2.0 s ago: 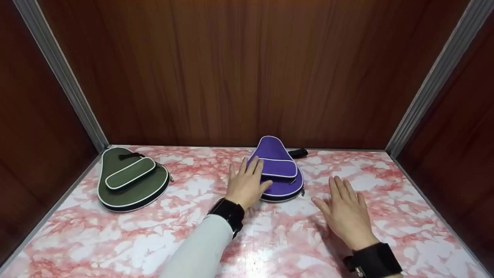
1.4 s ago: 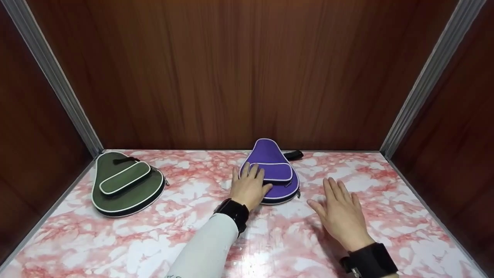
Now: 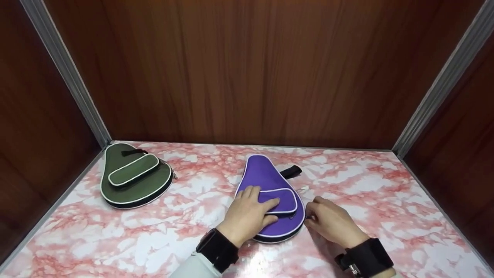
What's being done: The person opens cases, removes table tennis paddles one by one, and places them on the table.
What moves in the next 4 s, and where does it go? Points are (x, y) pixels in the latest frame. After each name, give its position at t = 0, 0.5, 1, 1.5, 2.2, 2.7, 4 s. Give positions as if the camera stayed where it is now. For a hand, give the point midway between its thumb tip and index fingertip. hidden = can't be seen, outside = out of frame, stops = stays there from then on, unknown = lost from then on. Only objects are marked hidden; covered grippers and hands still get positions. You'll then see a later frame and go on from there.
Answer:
purple paddle case: (269, 199) (269, 200) (269, 200) (269, 200) (269, 200) (269, 200) (268, 210)
left hand: (282, 206) (282, 205) (282, 206) (282, 206) (282, 206) (282, 206) (291, 225)
right hand: (310, 219) (312, 221) (309, 226) (308, 230) (302, 242) (296, 239) (323, 215)

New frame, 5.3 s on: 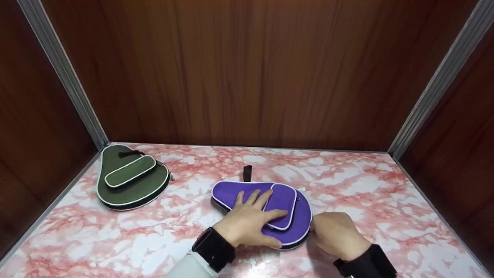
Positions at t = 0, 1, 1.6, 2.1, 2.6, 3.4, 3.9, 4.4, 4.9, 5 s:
purple paddle case: (266, 212) (265, 211) (265, 205) (265, 202) (265, 202) (264, 202) (268, 200) (269, 206) stops
right hand: (319, 232) (305, 240) (317, 221) (318, 217) (309, 219) (300, 229) (309, 216) stops

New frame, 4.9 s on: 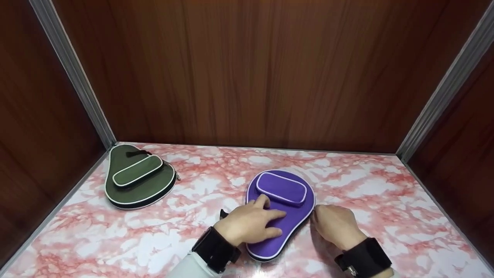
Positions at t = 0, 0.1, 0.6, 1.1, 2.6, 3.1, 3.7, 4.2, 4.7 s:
purple paddle case: (277, 210) (277, 210) (277, 210) (277, 210) (269, 204) stops
right hand: (320, 216) (319, 217) (310, 218) (303, 232) (312, 226) (312, 228) (315, 232) (314, 238) (309, 251)

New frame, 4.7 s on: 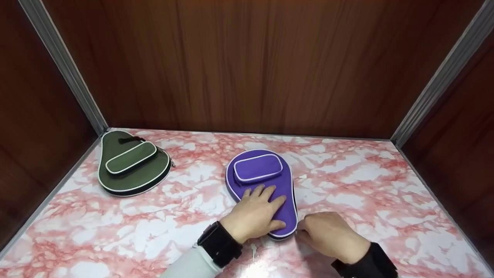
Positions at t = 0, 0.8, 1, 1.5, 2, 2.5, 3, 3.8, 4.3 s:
right hand: (303, 235) (309, 230) (312, 226) (315, 223) (302, 228) (296, 236) (289, 238) (286, 234) (313, 213)

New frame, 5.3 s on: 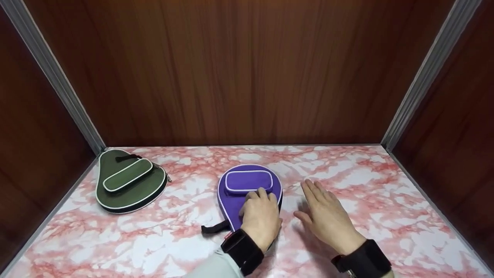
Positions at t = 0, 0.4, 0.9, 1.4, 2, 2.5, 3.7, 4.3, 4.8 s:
purple paddle case: (249, 205) (249, 204) (252, 201) (259, 198) (253, 201) (249, 202) stops
red table tennis paddle: hidden hidden hidden (279, 191) (271, 187) (268, 186) (265, 187) (302, 168) (340, 161)
left hand: (277, 207) (272, 205) (271, 199) (266, 193) (249, 201) (238, 198) stops
right hand: (302, 194) (303, 194) (302, 193) (298, 194) (284, 206) (281, 210) (287, 207) (321, 190) (357, 184)

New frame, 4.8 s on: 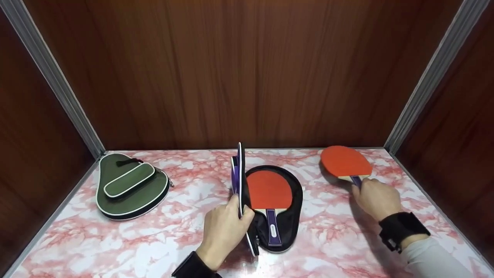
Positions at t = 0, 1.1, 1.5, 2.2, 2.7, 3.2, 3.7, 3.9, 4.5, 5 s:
red table tennis paddle: (347, 166) (366, 169) stops
right hand: (364, 188) (380, 189) (382, 193) (380, 193) (353, 180) (296, 192) (274, 217) (272, 222) (277, 220) (281, 219)

